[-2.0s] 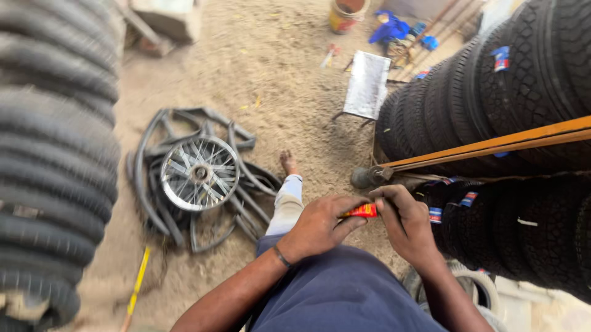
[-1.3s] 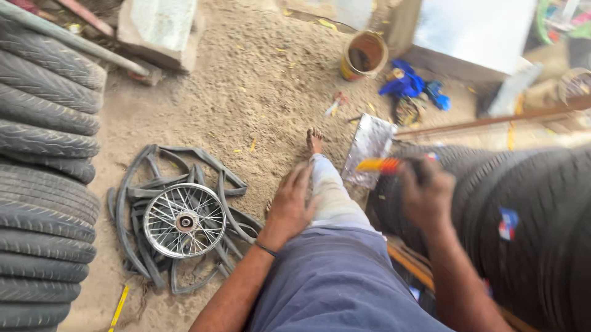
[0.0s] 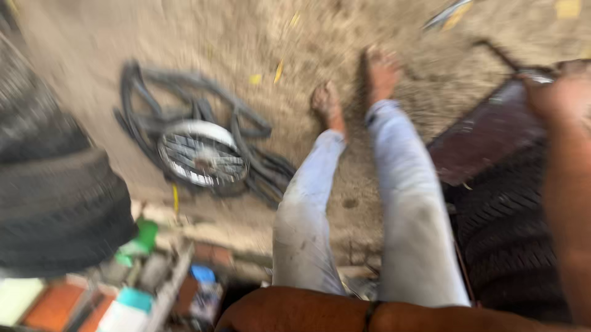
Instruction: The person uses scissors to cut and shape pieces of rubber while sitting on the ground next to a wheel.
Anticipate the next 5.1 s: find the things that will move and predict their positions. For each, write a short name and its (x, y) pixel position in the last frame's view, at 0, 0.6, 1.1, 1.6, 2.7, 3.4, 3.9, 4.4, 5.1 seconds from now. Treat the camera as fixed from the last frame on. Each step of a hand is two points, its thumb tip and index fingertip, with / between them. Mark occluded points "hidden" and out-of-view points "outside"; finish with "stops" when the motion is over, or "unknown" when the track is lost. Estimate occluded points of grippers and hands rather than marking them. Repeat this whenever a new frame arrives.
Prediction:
grey rubber inner tube: (246, 114) (246, 114) (246, 114) (246, 114) (246, 114) (248, 94) (243, 67) (361, 58) (307, 141)
left hand: (409, 180)/(415, 164) (420, 230)/(418, 210) (458, 256)/(442, 240) (410, 264)/(401, 258) (266, 164)/(263, 164) (267, 136)/(265, 142) (234, 87)/(230, 99) (234, 105)/(219, 109) (284, 97)/(264, 83)
right hand: (519, 83)/(560, 82) (443, 147)/(451, 151) (417, 132)/(424, 137) (445, 195)/(446, 194) (369, 172)/(372, 178) (363, 167)/(365, 171) (369, 158)/(370, 162) (424, 139)/(422, 141) (431, 151)/(431, 143)

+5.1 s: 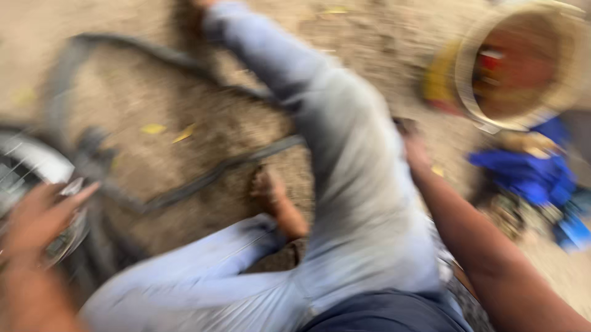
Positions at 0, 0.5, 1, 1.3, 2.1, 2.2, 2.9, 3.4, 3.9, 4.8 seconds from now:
red-handled scissors: hidden hidden (477, 68) (327, 189) (237, 231) (237, 229) (250, 253) (271, 222) (265, 221) (273, 229)
grey rubber inner tube: (175, 192) (227, 160) (230, 155) (232, 147) (104, 183) (101, 185) (127, 169) (111, 190) (127, 175) (139, 169)
left hand: (96, 164)/(59, 152) (310, 139)/(304, 136) (311, 155)/(306, 146) (242, 140)/(243, 135) (181, 228)/(183, 222) (176, 232)/(181, 224) (220, 239)/(219, 226) (221, 236)/(225, 218) (241, 218)/(246, 210) (235, 233)/(232, 215)
right hand: (375, 127)/(374, 115) (388, 103)/(393, 101) (452, 83)/(425, 112) (331, 242)/(329, 219) (235, 277)/(241, 239) (236, 270)/(247, 241) (240, 285)/(240, 241) (259, 250)/(268, 229) (262, 258)/(266, 219) (260, 251)/(256, 221)

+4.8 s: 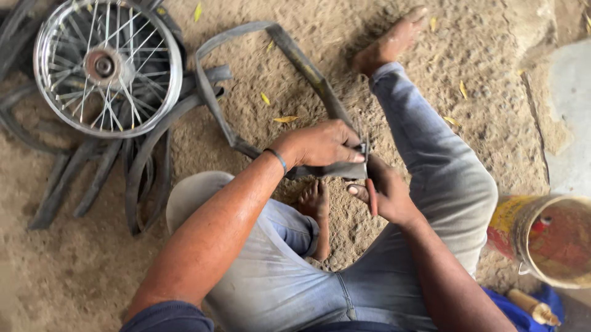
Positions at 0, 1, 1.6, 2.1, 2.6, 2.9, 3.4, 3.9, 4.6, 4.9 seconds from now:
red-handled scissors: (368, 177) (338, 168) (386, 140) (379, 156) (375, 174) (364, 173) (396, 140) (363, 182) (337, 169) (330, 177)
grey rubber inner tube: (319, 85) (333, 74) (336, 59) (330, 65) (317, 82) (321, 83) (333, 98) (297, 71) (284, 67) (272, 62)
left hand: (360, 156)/(353, 149) (331, 166)/(333, 166) (333, 154)/(325, 167) (354, 120)/(352, 110) (347, 102)/(357, 87) (355, 98)/(346, 79) (354, 129)/(355, 119) (304, 92)/(313, 45) (296, 86)/(298, 51) (281, 77)/(289, 65)
right hand: (350, 190)/(353, 169) (336, 189)/(344, 180) (364, 150)/(359, 152) (375, 156)/(381, 148) (354, 182)/(362, 169) (342, 186)/(349, 171) (386, 152)/(364, 151) (375, 215)/(345, 208) (337, 197)/(327, 186) (340, 209)/(325, 193)

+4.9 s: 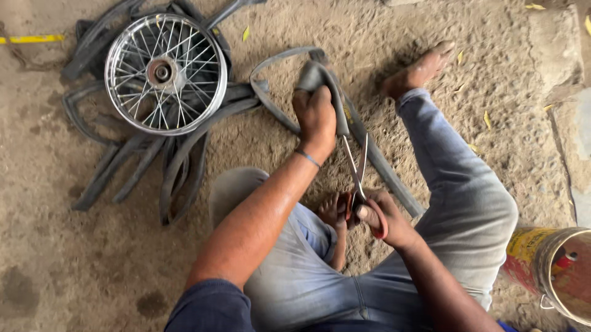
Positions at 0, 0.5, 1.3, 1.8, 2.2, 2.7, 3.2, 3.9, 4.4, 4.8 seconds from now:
red-handled scissors: (357, 186) (358, 190) (365, 179) (368, 180) (369, 179) (368, 187) (335, 190) (352, 172) (353, 179) (357, 170)
grey rubber inner tube: (319, 78) (323, 86) (349, 102) (353, 106) (357, 106) (349, 120) (320, 103) (347, 97) (345, 107) (345, 104)
left hand: (325, 92)/(333, 83) (328, 101)/(337, 82) (356, 104)/(373, 107) (359, 109)/(377, 111) (364, 113)/(380, 117) (340, 112)/(354, 112) (336, 108)/(333, 91) (352, 99)/(353, 102) (356, 106)/(355, 108) (356, 111)/(355, 101)
right hand: (364, 216)/(350, 203) (360, 212)/(338, 212) (358, 198)/(349, 190) (361, 197)/(353, 195) (360, 195)/(354, 196) (353, 205)/(360, 207) (334, 213)/(340, 207) (345, 200)/(342, 201) (350, 201)/(346, 203) (351, 198)/(343, 197)

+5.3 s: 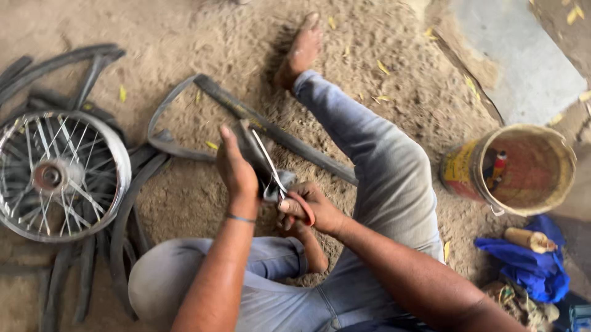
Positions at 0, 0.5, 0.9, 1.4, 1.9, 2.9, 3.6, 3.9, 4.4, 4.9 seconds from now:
red-handled scissors: (280, 186) (274, 203) (270, 196) (275, 203) (273, 212) (305, 190) (311, 187) (307, 179) (316, 175) (317, 169)
grey rubber inner tube: (240, 136) (198, 108) (190, 128) (215, 139) (209, 147) (256, 97) (268, 92) (280, 62) (281, 95) (289, 96)
left hand: (225, 124)/(246, 119) (213, 123)/(215, 104) (208, 129)/(217, 132) (219, 137)/(219, 130) (227, 145)/(229, 141) (276, 100)/(283, 97) (281, 87)/(285, 87) (293, 83)/(289, 69) (294, 103)/(288, 89) (303, 104)/(294, 95)
right hand: (281, 204)/(286, 211) (276, 222)/(281, 222) (276, 224)/(275, 219) (273, 230)/(271, 222) (276, 231)/(276, 231) (308, 232)/(307, 220) (306, 218)/(309, 210) (300, 204)/(301, 197) (319, 203)/(305, 197) (313, 185)/(311, 189)

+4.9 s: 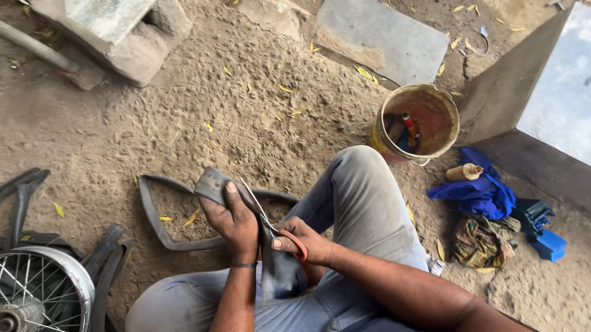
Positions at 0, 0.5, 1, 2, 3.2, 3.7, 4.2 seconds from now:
red-handled scissors: (270, 227) (273, 220) (271, 244) (264, 235) (260, 240) (260, 233) (277, 223)
grey rubber inner tube: (214, 184) (222, 177) (195, 188) (206, 189) (208, 194) (204, 192) (222, 188)
left hand: (228, 186)/(219, 180) (233, 185)/(231, 177) (207, 191)/(204, 187) (222, 192)/(211, 190) (196, 192)/(197, 186) (214, 192)/(211, 189) (225, 193)/(221, 184)
right hand: (271, 244)/(274, 245) (276, 239)/(278, 247) (273, 265)/(271, 255) (266, 261)/(265, 254) (263, 261)/(265, 256) (265, 255)/(266, 258) (285, 250)/(270, 242)

